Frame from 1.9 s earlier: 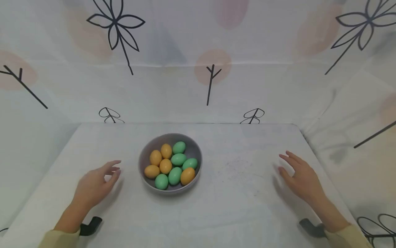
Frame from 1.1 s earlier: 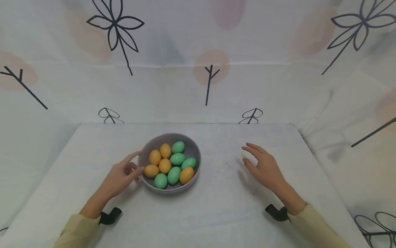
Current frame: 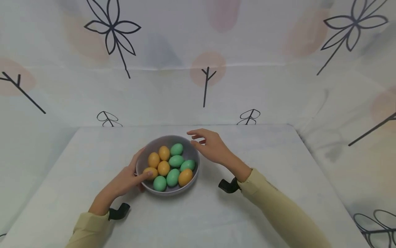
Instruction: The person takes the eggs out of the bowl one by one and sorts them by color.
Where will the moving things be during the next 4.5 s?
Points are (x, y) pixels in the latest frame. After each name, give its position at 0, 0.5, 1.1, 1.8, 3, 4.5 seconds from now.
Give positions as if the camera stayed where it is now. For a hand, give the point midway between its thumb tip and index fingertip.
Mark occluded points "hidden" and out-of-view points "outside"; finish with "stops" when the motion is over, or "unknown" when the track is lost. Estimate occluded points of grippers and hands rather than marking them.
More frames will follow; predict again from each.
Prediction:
orange egg: (153, 160) (153, 160) (153, 160) (153, 163) (153, 156) (209, 140)
right hand: (195, 138) (170, 134) (158, 150) (155, 163) (156, 158) (210, 140)

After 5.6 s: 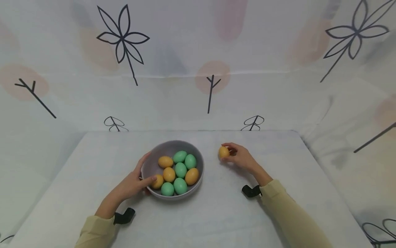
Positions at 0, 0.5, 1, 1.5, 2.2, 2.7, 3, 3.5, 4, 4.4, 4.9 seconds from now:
orange egg: (166, 162) (166, 162) (166, 162) (166, 162) (166, 162) (166, 162) (164, 163) (163, 163) (160, 157) (167, 147) (210, 134)
right hand: (228, 153) (228, 154) (229, 153) (223, 146) (178, 143) (166, 153) (165, 159) (166, 162) (163, 157) (170, 146) (214, 132)

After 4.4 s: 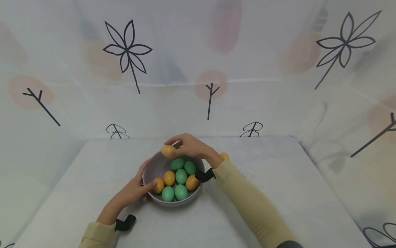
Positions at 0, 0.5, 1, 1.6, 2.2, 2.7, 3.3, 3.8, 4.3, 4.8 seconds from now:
orange egg: (169, 152) (211, 139) (237, 144) (236, 157) stops
right hand: (172, 151) (215, 137) (242, 144) (242, 156) (240, 158) (244, 152) (224, 143) (193, 149) (168, 154) (160, 179)

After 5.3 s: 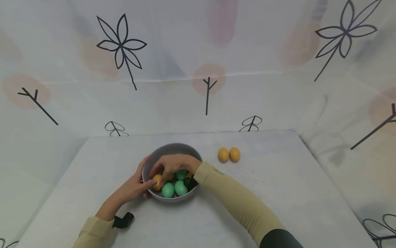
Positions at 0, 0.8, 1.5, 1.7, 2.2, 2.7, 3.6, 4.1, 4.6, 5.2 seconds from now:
orange egg: (158, 183) (157, 172) (181, 152) (196, 146) (231, 137) (249, 141) (246, 152) stops
right hand: (160, 183) (161, 173) (186, 153) (202, 147) (235, 137) (253, 134) (251, 152) (249, 153) (250, 152) (249, 139)

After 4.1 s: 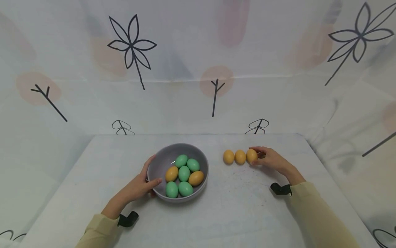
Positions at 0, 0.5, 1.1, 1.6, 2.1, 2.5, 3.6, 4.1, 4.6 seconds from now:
orange egg: (172, 174) (172, 174) (172, 174) (172, 174) (172, 174) (172, 174) (170, 173) (168, 172) (171, 163)
right hand: (256, 156) (256, 155) (255, 142) (224, 138) (185, 139) (169, 148) (172, 177) (171, 174) (174, 165)

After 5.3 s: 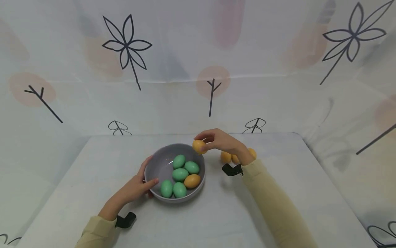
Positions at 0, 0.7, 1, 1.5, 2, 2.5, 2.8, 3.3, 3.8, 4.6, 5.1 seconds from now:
orange egg: (199, 146) (238, 142) (255, 141) (265, 145) (269, 152) (267, 153) (265, 153) (262, 155) stops
right hand: (203, 146) (243, 140) (260, 139) (271, 142) (273, 148) (271, 153) (269, 152) (267, 155) (267, 155) (270, 152) (270, 142)

